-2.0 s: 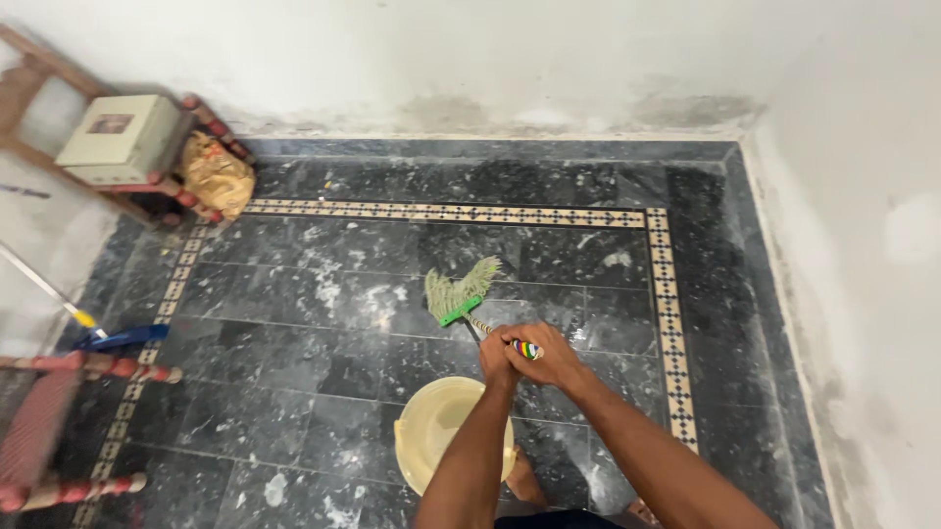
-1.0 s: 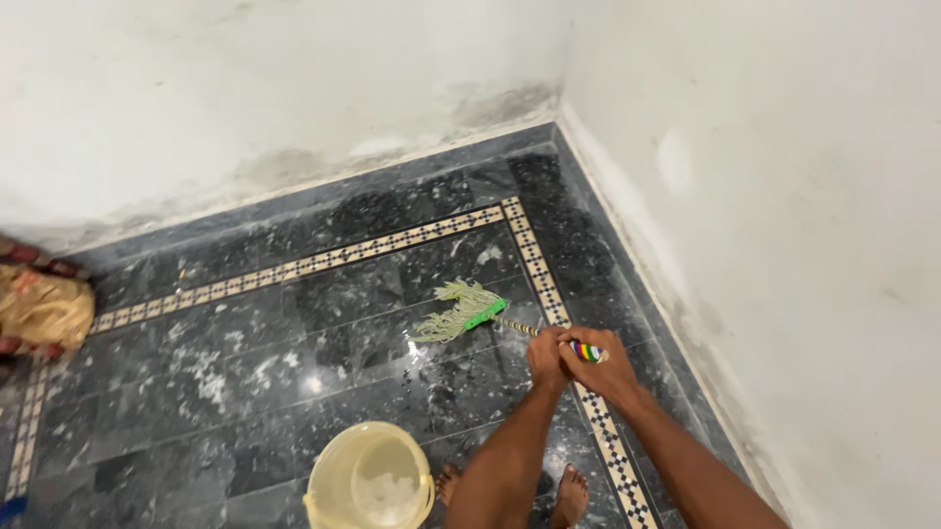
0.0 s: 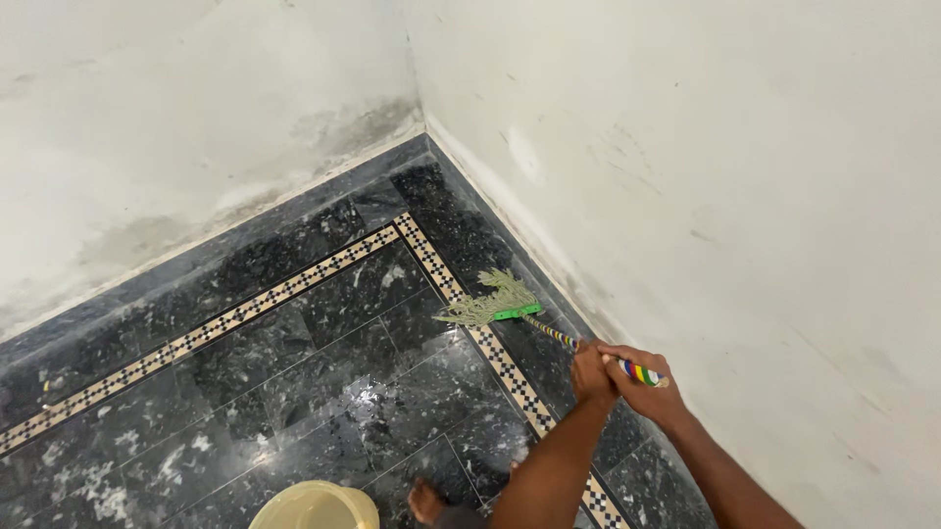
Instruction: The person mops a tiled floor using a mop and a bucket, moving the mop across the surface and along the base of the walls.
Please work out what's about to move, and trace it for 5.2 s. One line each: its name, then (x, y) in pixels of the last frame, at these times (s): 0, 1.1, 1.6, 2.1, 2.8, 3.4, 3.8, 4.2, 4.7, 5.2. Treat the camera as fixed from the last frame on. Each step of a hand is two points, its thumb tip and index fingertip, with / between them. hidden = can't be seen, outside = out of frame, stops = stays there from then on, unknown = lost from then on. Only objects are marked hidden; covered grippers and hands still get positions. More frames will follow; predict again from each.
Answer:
string mop with green head and striped handle: (518, 313) (458, 234) (494, 245) (532, 276) (529, 276) (490, 215) (472, 199) (456, 164) (438, 132) (422, 94)
left hand: (615, 356)/(605, 352) (526, 291)/(523, 283) (571, 313)/(567, 302) (629, 350)/(621, 341) (586, 333)/(576, 327) (576, 260)/(558, 261) (548, 228)/(536, 233) (536, 214)/(525, 219) (514, 163)/(506, 175) (498, 124)/(487, 135)
right hand: (606, 360)/(601, 348) (505, 279)/(502, 267) (558, 301)/(560, 294) (632, 342)/(627, 334) (593, 342)/(586, 328) (555, 285)/(549, 265) (529, 251)/(524, 237) (516, 232)/(510, 218) (504, 192)/(493, 176) (484, 156)/(475, 140)

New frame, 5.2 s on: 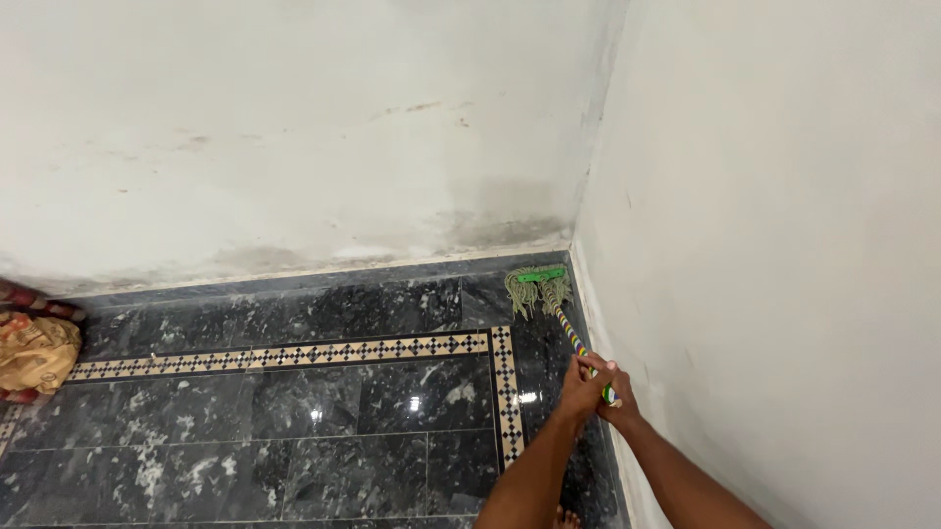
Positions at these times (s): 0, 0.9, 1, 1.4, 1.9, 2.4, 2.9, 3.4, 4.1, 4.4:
string mop with green head and striped handle: (543, 278) (518, 329) (511, 347) (494, 417) (481, 467) (478, 404) (465, 331) (451, 278) (437, 313) (425, 363)
left hand: (613, 364)/(596, 357) (589, 418)/(571, 394) (587, 438)/(568, 413) outside/(555, 505) outside (550, 517)/(535, 484) (522, 408)/(511, 387) (501, 340)/(492, 327) (477, 384)/(481, 368) (460, 436)/(464, 420)
right hand: (583, 378)/(580, 356) (560, 430)/(566, 410) (557, 447)/(562, 427) outside/(552, 514) outside (513, 520)/(519, 498) (492, 415)/(497, 397) (478, 347)/(480, 327) (455, 396)/(464, 384) (440, 446)/(449, 440)

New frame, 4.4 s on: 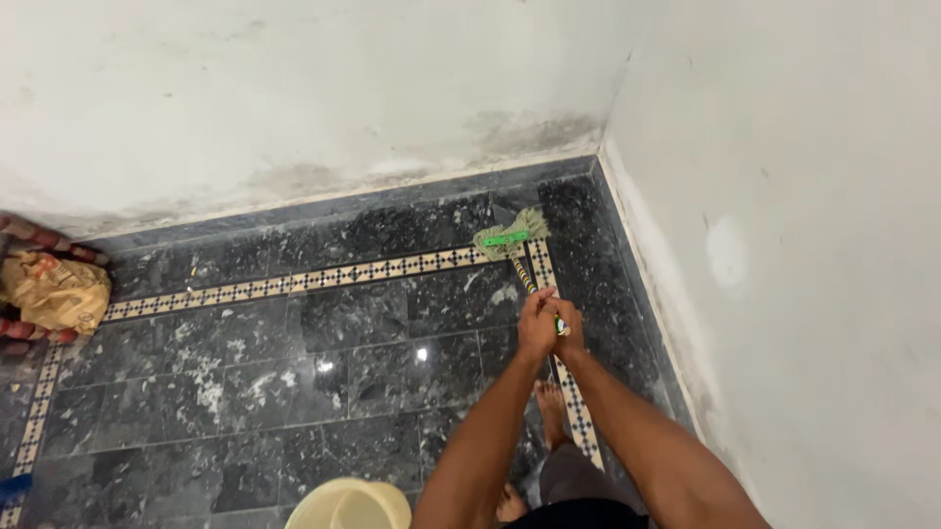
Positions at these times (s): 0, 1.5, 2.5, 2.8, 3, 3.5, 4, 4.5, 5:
string mop with green head and striped handle: (509, 240) (508, 373) (457, 205) (455, 189) (446, 186) (451, 220) (466, 276) (498, 344) (530, 404)
left hand: (550, 303)/(549, 291) (574, 457)/(571, 437) (507, 278)/(506, 265) (501, 258)/(497, 249) (493, 249)/(491, 241) (505, 307)/(503, 295) (533, 362)/(532, 349) (582, 449)/(579, 437) (639, 528)/(635, 512)
right hand: (533, 313)/(540, 308) (555, 469)/(562, 458) (495, 285)/(495, 280) (493, 254)/(485, 253) (481, 264)/(480, 252) (492, 324)/(494, 306) (523, 383)/(530, 359) (570, 473)/(575, 448) outside/(621, 514)

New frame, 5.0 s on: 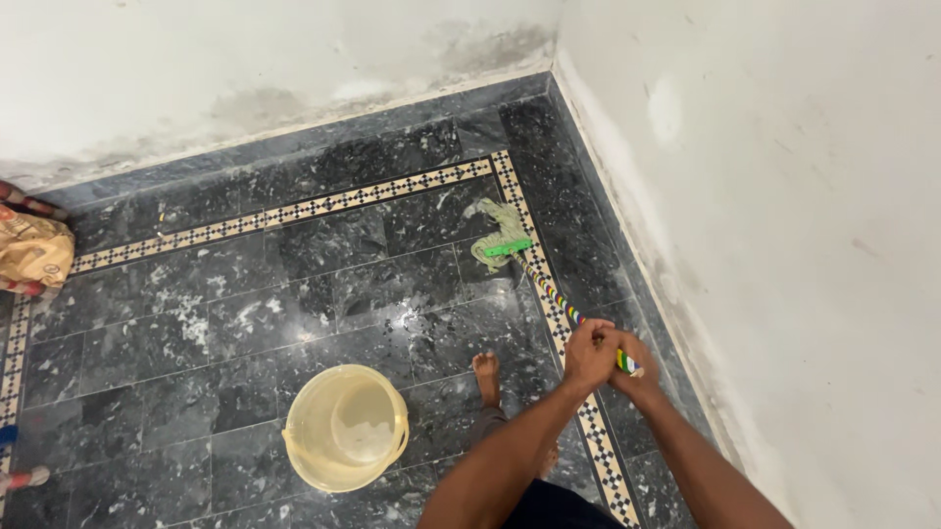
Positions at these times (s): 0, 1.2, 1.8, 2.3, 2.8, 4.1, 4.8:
string mop with green head and striped handle: (509, 250) (498, 125) (489, 82) (495, 90) (521, 145) (552, 190) (529, 92)
left hand: (612, 331)/(608, 325) (547, 187)/(537, 183) (532, 154)/(522, 152) (537, 171)/(532, 164) (575, 219)/(566, 212) (621, 259)/(610, 256) (586, 146)/(571, 141)
right hand: (596, 356)/(597, 336) (528, 196)/(533, 185) (517, 166)/(523, 149) (531, 184)/(534, 162) (566, 242)/(569, 216) (606, 263)/(607, 257) (565, 163)/(563, 156)

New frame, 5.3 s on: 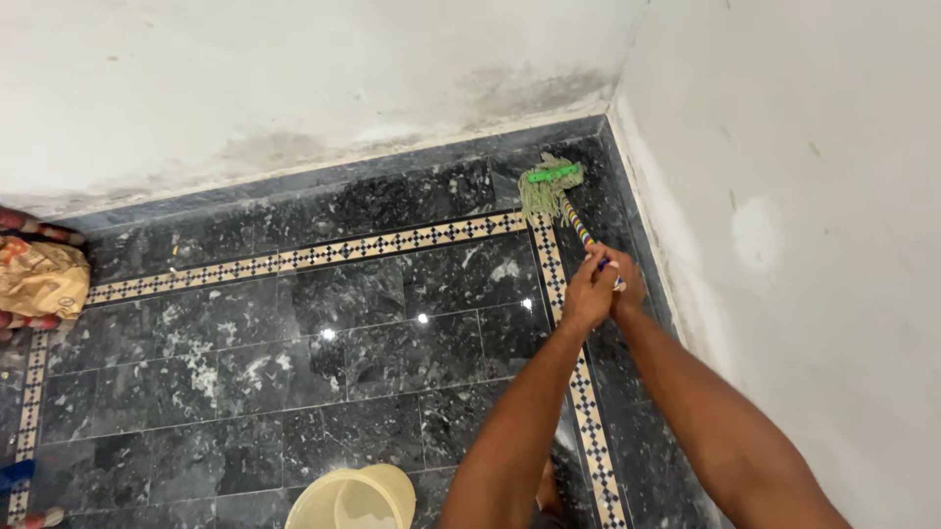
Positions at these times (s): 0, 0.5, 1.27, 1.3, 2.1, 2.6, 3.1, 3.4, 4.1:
string mop with green head and striped handle: (554, 176) (568, 204) (625, 357) (626, 364) (664, 490) (670, 477) (636, 385) (605, 320) (550, 263)
left hand: (613, 268)/(599, 253) (648, 322)/(629, 297) (745, 516)/(701, 460) (751, 524)/(707, 467) outside outside outside/(705, 486) (676, 440)/(670, 404) (605, 372)/(613, 352)
right hand: (591, 264)/(593, 252) (616, 310)/(621, 297) (687, 477)/(693, 458) (691, 486)/(696, 466) outside outside (679, 510)/(680, 490) (648, 428)/(653, 411) (584, 363)/(592, 354)

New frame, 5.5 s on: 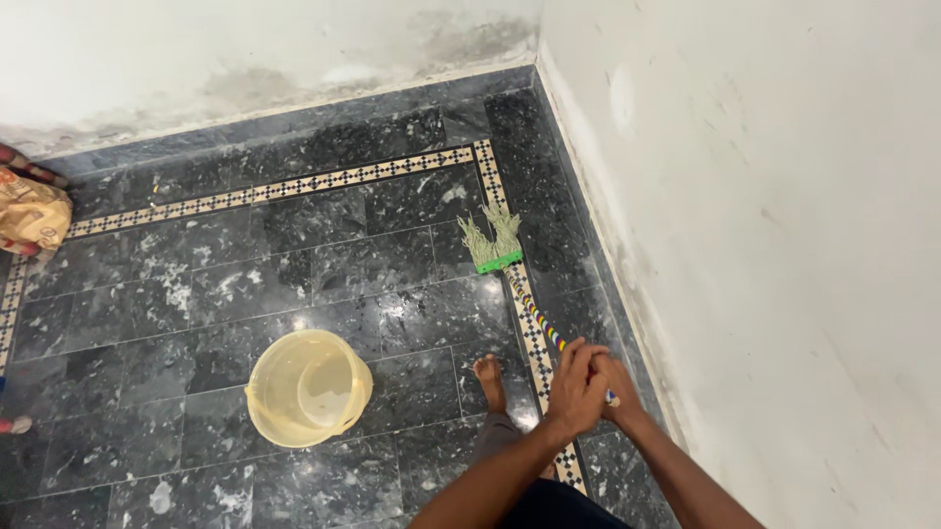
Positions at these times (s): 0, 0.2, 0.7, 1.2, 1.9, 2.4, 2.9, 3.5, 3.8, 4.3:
string mop with green head and striped handle: (500, 263) (505, 273) (503, 256) (478, 191) (470, 156) (452, 209) (465, 290) (461, 365) (455, 360) (415, 275)
left hand: (600, 372)/(601, 347) (613, 365)/(614, 352) (580, 310)/(586, 301) (530, 266)/(536, 250) (500, 212)/(508, 200) (499, 266)/(508, 252) (535, 371)/(541, 351) (557, 446)/(556, 424) (534, 451)/(542, 428) (479, 379)/(486, 362)
right hand: (578, 384)/(589, 370) (584, 382)/(594, 370) (551, 320)/(555, 306) (518, 281)/(523, 268) (490, 248)/(498, 231) (492, 294)/(499, 274) (519, 384)/(525, 361) (529, 453)/(541, 434) (514, 455)/(521, 434) (478, 402)/(478, 373)

